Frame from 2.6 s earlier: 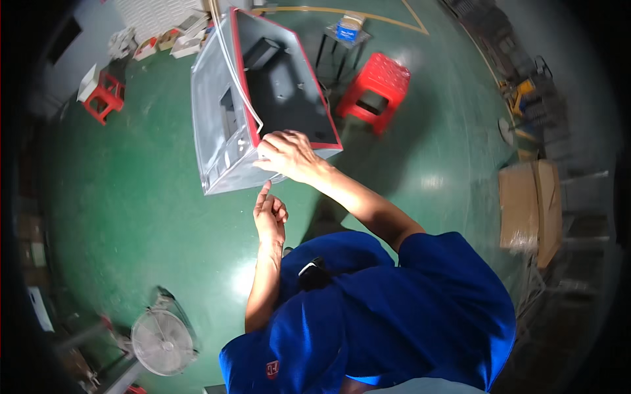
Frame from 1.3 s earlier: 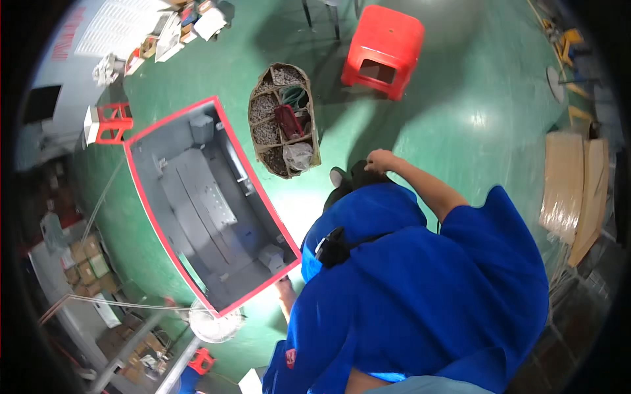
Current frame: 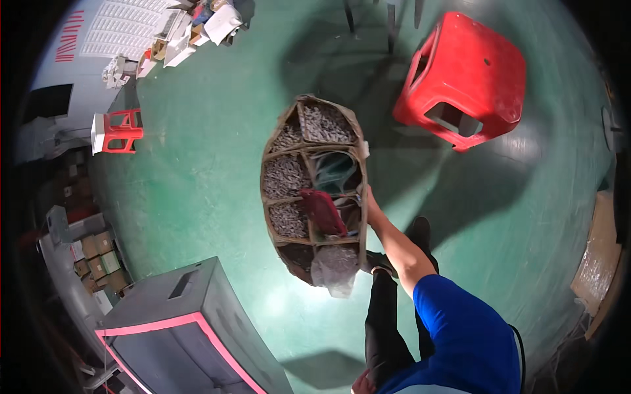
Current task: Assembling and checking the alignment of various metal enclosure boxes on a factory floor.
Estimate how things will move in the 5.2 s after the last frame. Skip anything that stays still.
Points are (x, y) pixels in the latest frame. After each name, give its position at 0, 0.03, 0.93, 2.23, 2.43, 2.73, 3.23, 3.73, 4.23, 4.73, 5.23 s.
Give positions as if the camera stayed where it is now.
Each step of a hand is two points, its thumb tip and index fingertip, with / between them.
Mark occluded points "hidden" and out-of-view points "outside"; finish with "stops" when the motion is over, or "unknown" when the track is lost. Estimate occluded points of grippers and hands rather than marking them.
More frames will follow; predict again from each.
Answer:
divided basket of small parts: (315, 194) (318, 192) (411, 219) (300, 370) stops
handful of small whitish plugs: hidden hidden hidden hidden hidden (284, 372) (283, 370) (282, 360) (262, 350) hidden hidden
left hand: (369, 364)/(366, 358) (367, 363)/(365, 357) (336, 337)/(336, 331) (270, 368)/(276, 360) (274, 365)/(278, 356) (276, 368)/(277, 360) (273, 367)/(280, 364) (271, 359)/(279, 355) (253, 339)/(266, 342) (238, 332)/(248, 332) (177, 265)/(181, 261)
right hand: (366, 178)/(354, 181) (367, 178)/(356, 181) (458, 218)/(439, 216) (351, 312)/(363, 307) (309, 333)/(315, 326) (278, 375)/(281, 369) (282, 369)/(278, 364) (276, 358)/(277, 353) (255, 354)/(255, 345) (221, 276)/(225, 271) (155, 113)/(160, 110)

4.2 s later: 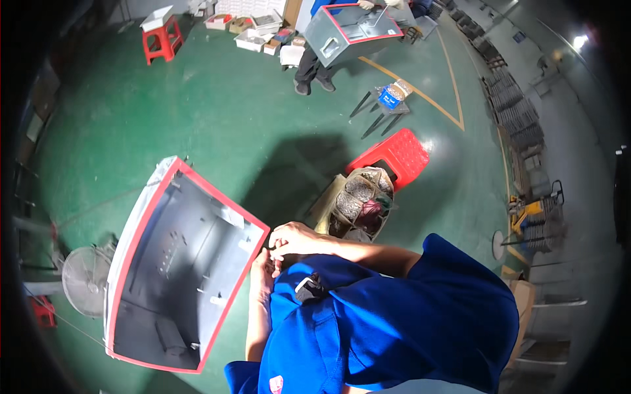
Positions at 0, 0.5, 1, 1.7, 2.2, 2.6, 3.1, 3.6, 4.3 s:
gray metal enclosure with red rim: (350, 34) (350, 34) (350, 34) (354, 52) (362, 59) (367, 59) (369, 60) (368, 61) (368, 66)
left hand: (263, 248)/(276, 254) (267, 229)/(277, 232) (253, 157)/(262, 158) (246, 107)/(253, 109) (249, 107)/(255, 111) (262, 107)/(269, 111) (276, 105)/(284, 108) (301, 106)/(308, 109) (284, 122)/(292, 124)
right hand: (277, 251)/(278, 245) (301, 180)/(302, 180) (309, 92)/(309, 93) (318, 73)/(325, 71) (325, 77)/(330, 77) (333, 75)/(337, 74) (327, 77)/(331, 76) (322, 72)/(325, 72) (322, 64)/(326, 63)

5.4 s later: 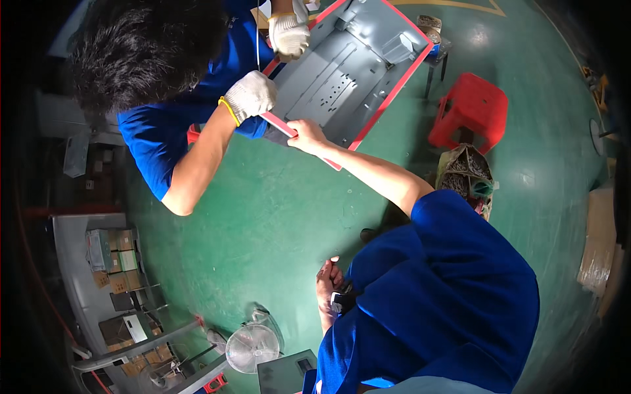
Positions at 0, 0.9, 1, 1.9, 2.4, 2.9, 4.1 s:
gray metal enclosure with red rim: (345, 84) (339, 79) (339, 78) (336, 80) (328, 80) (334, 78) (331, 91)
left hand: (326, 262)/(337, 259) (331, 261)/(342, 259) (331, 261)/(342, 259) (319, 252)/(331, 251) (337, 242)/(343, 233) (351, 251)/(360, 245) (367, 300)/(380, 297)
right hand: (289, 140)/(291, 131) (289, 141)/(290, 134) (289, 141)/(290, 134) (301, 154)/(309, 146) (297, 154)/(307, 143) (300, 167)/(305, 157) (328, 183)/(329, 175)

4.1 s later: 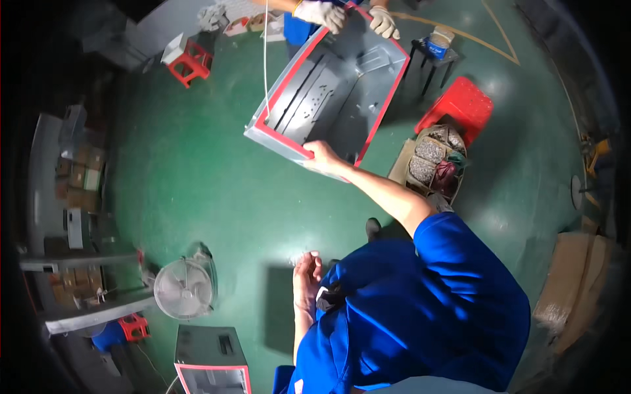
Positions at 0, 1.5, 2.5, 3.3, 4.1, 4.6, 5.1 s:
gray metal enclosure with red rim: (330, 97) (247, 211) (268, 199) (267, 240) (267, 240) (267, 240) (287, 248)
handful of small whitish plugs: hidden (273, 268) (284, 271) (240, 280) (258, 295) (278, 295) hidden
left hand: (307, 255)/(316, 256) (261, 257)/(270, 247) (271, 259)/(279, 255) (224, 275)/(229, 266) (245, 289)/(247, 279) (263, 288)/(268, 277) (286, 288)/(303, 286)
right hand: (303, 162)/(306, 156) (233, 223)/(232, 217) (237, 192)/(236, 191) (221, 287)/(213, 281) (210, 278)/(208, 274) (220, 281)/(223, 276) (231, 293)/(227, 291)

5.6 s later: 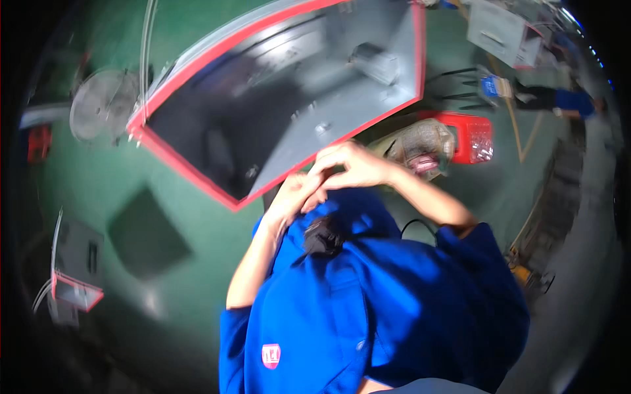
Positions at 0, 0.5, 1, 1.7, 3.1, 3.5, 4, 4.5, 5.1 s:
handful of small whitish plugs: hidden hidden hidden (332, 169) (313, 160) (306, 160) (292, 175) (295, 172) hidden
left hand: (318, 177)/(322, 198) (303, 150)/(320, 171) (331, 161)/(336, 160) (325, 164)/(337, 165) (305, 147)/(314, 144) (300, 147)/(307, 146) (287, 162)/(295, 159) (290, 157)/(298, 154) (282, 126)/(282, 120)
right hand: (326, 186)/(314, 176) (330, 167)/(326, 161) (355, 146)/(353, 147) (349, 154)/(347, 155) (291, 52)/(291, 51) (290, 54)/(291, 51) (289, 57)/(289, 53) (281, 53)/(283, 50) (280, 59)/(277, 56)

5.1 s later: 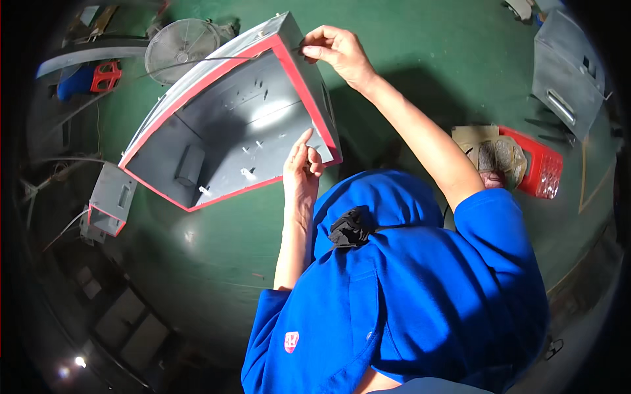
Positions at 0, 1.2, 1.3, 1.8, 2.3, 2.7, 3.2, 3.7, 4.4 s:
gray metal enclosure with red rim: (240, 118) (228, 101) (223, 101) (218, 121) (218, 121) (218, 121) (223, 123) (220, 132) (233, 127)
handful of small whitish plugs: hidden hidden hidden (287, 142) (301, 119) (315, 120) (313, 149) (323, 161) hidden
left hand: (302, 144)/(310, 131) (296, 126)/(304, 134) (294, 128)/(304, 139) (269, 144)/(276, 126) (275, 128)/(288, 100) (295, 121)/(300, 107) (294, 144)/(294, 131) (307, 155)/(307, 142) (342, 139)/(347, 128)
right hand: (306, 49)/(303, 45) (285, 59)/(286, 53) (282, 62)/(284, 56) (272, 69)/(279, 63) (317, 121)/(308, 115) (299, 81)/(292, 77) (255, 58)/(255, 56) (243, 45)/(244, 44) (353, 143)/(351, 129)

